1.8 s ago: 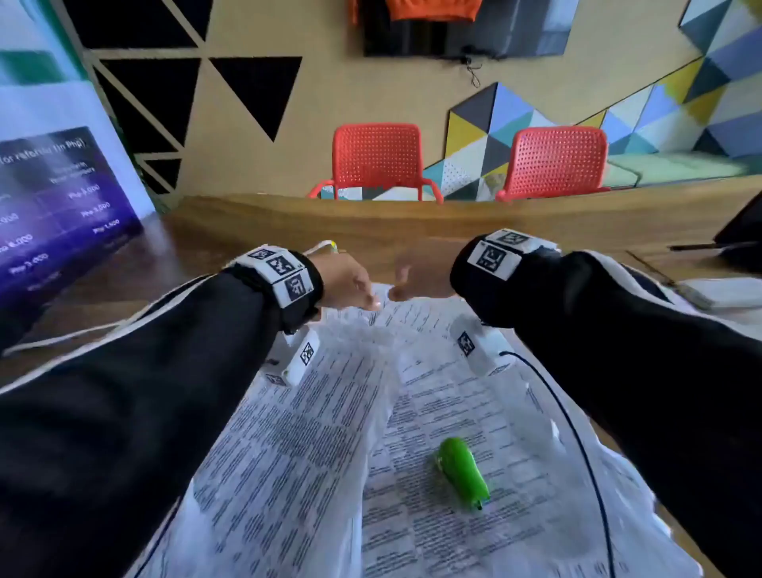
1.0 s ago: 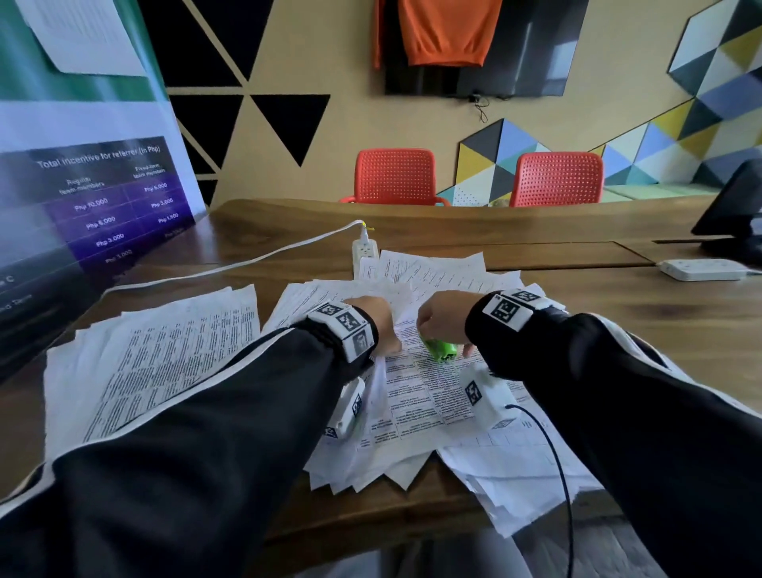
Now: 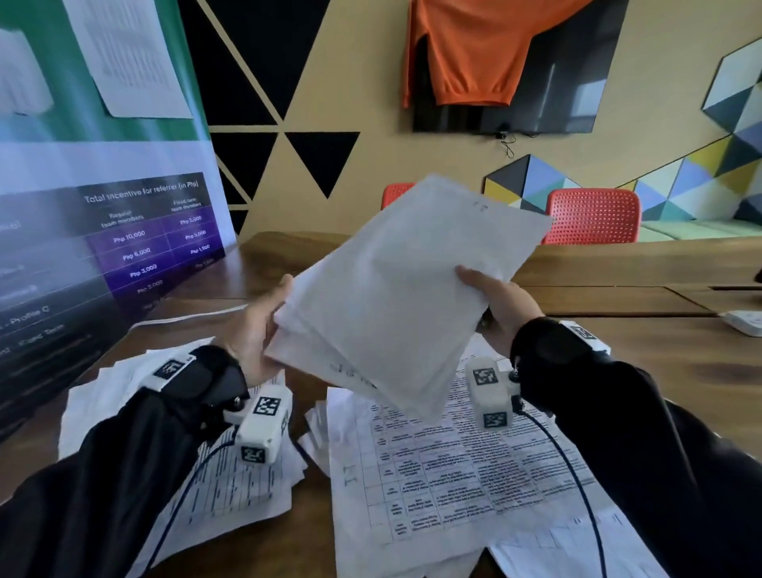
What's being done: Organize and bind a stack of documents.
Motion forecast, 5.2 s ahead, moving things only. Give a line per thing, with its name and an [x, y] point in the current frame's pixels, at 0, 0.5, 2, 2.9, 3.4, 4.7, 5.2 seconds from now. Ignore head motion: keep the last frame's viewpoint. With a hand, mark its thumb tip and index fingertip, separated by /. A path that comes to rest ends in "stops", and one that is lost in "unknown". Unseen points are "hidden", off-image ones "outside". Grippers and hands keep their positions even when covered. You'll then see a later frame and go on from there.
small green stapler: [469, 332] [457, 328] [466, 276] [395, 321] [389, 329] [385, 337] [385, 336]
stack of printed sheets marked TASK LIST: [405, 292] [426, 265] [408, 359] [422, 395] [443, 413] [436, 423] [434, 421]
left hand: [291, 278]/[322, 300] [383, 323]/[389, 315] [337, 327]/[337, 330] [368, 341]/[367, 353] [365, 346]/[374, 353] stops
right hand: [455, 272]/[454, 273] [462, 279]/[457, 290] [460, 269]/[472, 256] [376, 335]/[398, 317] [383, 346]/[377, 330] [377, 346]/[368, 336] [376, 345]/[368, 335]

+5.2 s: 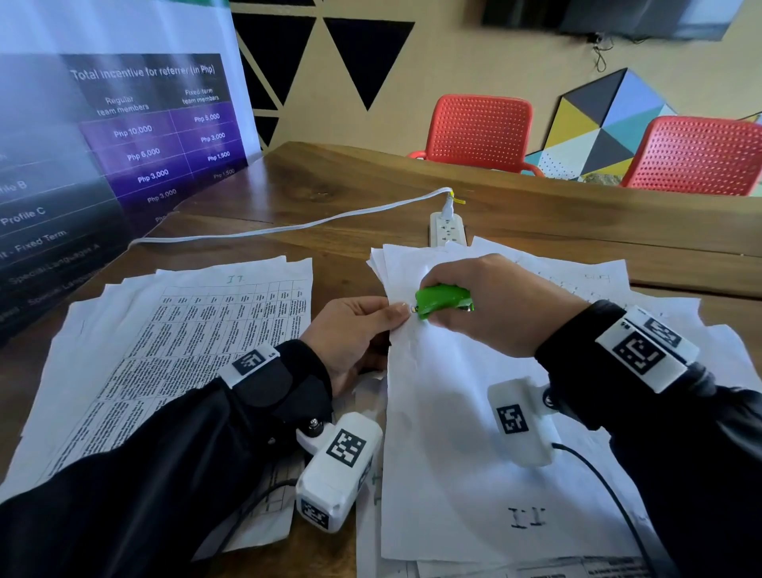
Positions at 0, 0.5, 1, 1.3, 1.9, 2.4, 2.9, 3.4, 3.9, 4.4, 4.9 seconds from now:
small green stapler: [444, 299] [431, 304] [447, 294] [447, 285] [458, 292] [450, 308] [444, 308] [448, 306] [445, 307] [448, 303] [449, 310]
right hand: [429, 309]/[419, 293] [428, 302]/[413, 296] [426, 309]/[429, 306] [425, 305]/[426, 289] [440, 314]/[437, 290] [444, 328]/[428, 311] [444, 326]/[423, 310] [446, 327]/[427, 308] [446, 320]/[425, 305] [432, 313]/[423, 298] [437, 332]/[422, 303]

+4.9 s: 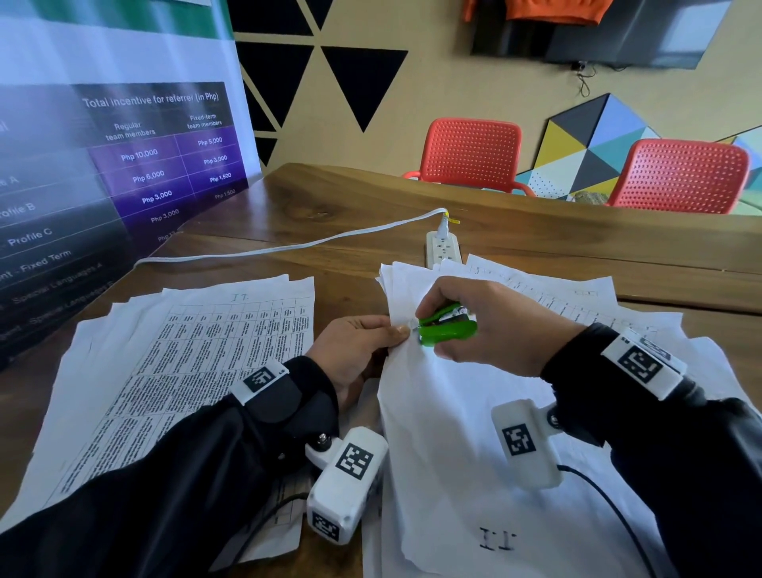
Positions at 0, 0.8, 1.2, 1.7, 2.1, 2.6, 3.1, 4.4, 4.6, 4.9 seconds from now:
small green stapler: [446, 325] [504, 240] [553, 224] [436, 314] [429, 326] [427, 325] [425, 323] [432, 320] stops
stack of printed sheets marked TASK LIST: [480, 414] [422, 176] [461, 266] [458, 366] [451, 376] [450, 378] [444, 374] [457, 377] stops
left hand: [406, 335]/[416, 336] [379, 135]/[390, 129] [371, 258]/[392, 262] [386, 315]/[357, 277] [386, 331]/[390, 325] [382, 329]/[390, 327] [385, 320]/[389, 317] [392, 316]/[393, 321] stops
right hand: [436, 346]/[421, 319] [479, 266]/[477, 221] [524, 205]/[508, 204] [424, 333]/[417, 312] [413, 339]/[412, 322] [404, 340]/[412, 329] [400, 332]/[409, 326] [399, 329]/[385, 318] [407, 322]/[400, 322] [408, 327]/[397, 329]

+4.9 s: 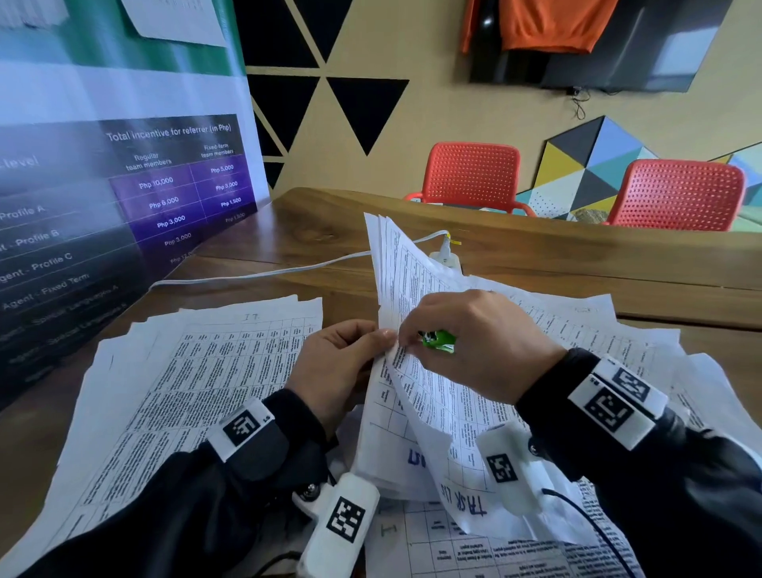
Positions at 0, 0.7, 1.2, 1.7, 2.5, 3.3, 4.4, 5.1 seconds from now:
small green stapler: [437, 340] [443, 328] [448, 319] [440, 323] [439, 329] [449, 340] [439, 403] [438, 412]
stack of printed sheets marked TASK LIST: [458, 393] [460, 391] [458, 388] [462, 403] [464, 403] [447, 404] stops
left hand: [397, 336]/[401, 340] [401, 342]/[403, 335] [404, 348]/[414, 337] [404, 353]/[400, 363] [400, 350]/[412, 348] [400, 329]/[405, 338] [400, 399]/[371, 384] [364, 373]/[354, 382]
right hand: [412, 346]/[402, 347] [414, 338]/[413, 340] [415, 328]/[415, 329] [413, 334]/[428, 338] [411, 336]/[425, 341] [406, 322]/[412, 336] [413, 413]/[412, 387] [391, 396]/[402, 376]

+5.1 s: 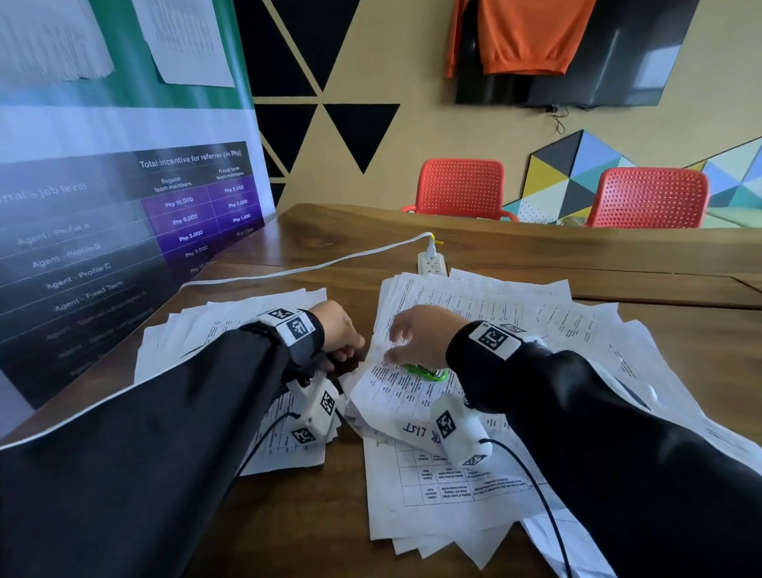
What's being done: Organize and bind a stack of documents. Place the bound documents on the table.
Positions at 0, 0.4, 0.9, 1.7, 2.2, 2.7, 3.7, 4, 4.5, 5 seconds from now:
stack of printed sheets marked TASK LIST: [435, 367] [435, 367] [435, 367] [435, 367] [435, 367] [435, 367] [452, 364] [444, 340] [419, 201] [424, 186]
right hand: [383, 355]/[392, 343] [373, 351]/[356, 353] [366, 336]/[367, 337] unknown

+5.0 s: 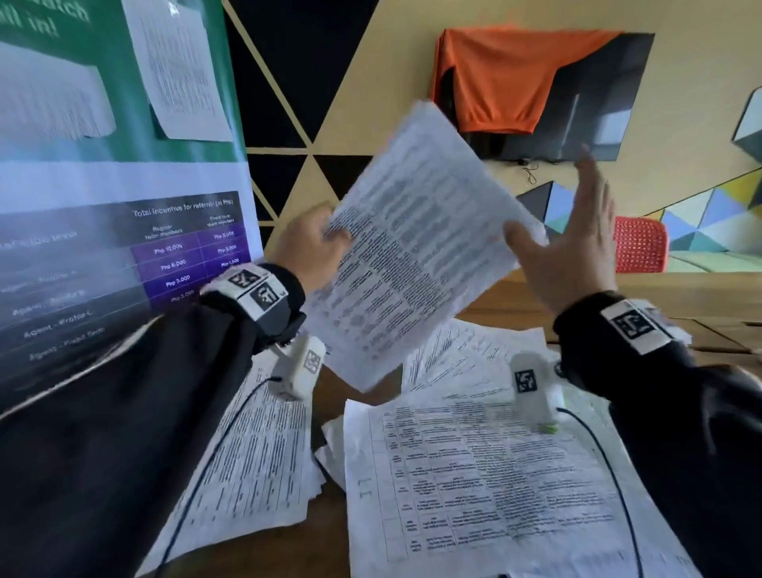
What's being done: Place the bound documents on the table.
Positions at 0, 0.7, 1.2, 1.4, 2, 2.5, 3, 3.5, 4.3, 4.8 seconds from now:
small green stapler: [537, 408] [537, 408] [537, 408] [537, 408] [537, 408] [450, 362] [418, 354] [423, 357] [442, 354] [455, 351]
stack of printed sheets marked TASK LIST: [405, 244] [397, 263] [398, 301] [411, 259] [358, 248] [332, 279] [332, 286] [346, 271] [309, 308] [319, 322]
left hand: [349, 224]/[352, 215] [307, 273]/[304, 263] [309, 291]/[308, 282] [294, 240]/[283, 251] [361, 296]/[354, 300] [343, 324]/[344, 322] [345, 317]/[343, 335] [352, 314]/[355, 332] [317, 345]/[325, 341] [329, 316]/[334, 346]
right hand: [514, 225]/[574, 156] [483, 285]/[483, 266] [461, 318]/[461, 306] [469, 297]/[466, 284] [488, 357]/[504, 356] [439, 346]/[433, 354] [426, 343]/[412, 353] [418, 347]/[417, 363] [439, 328]/[442, 345] [438, 338]/[445, 347]

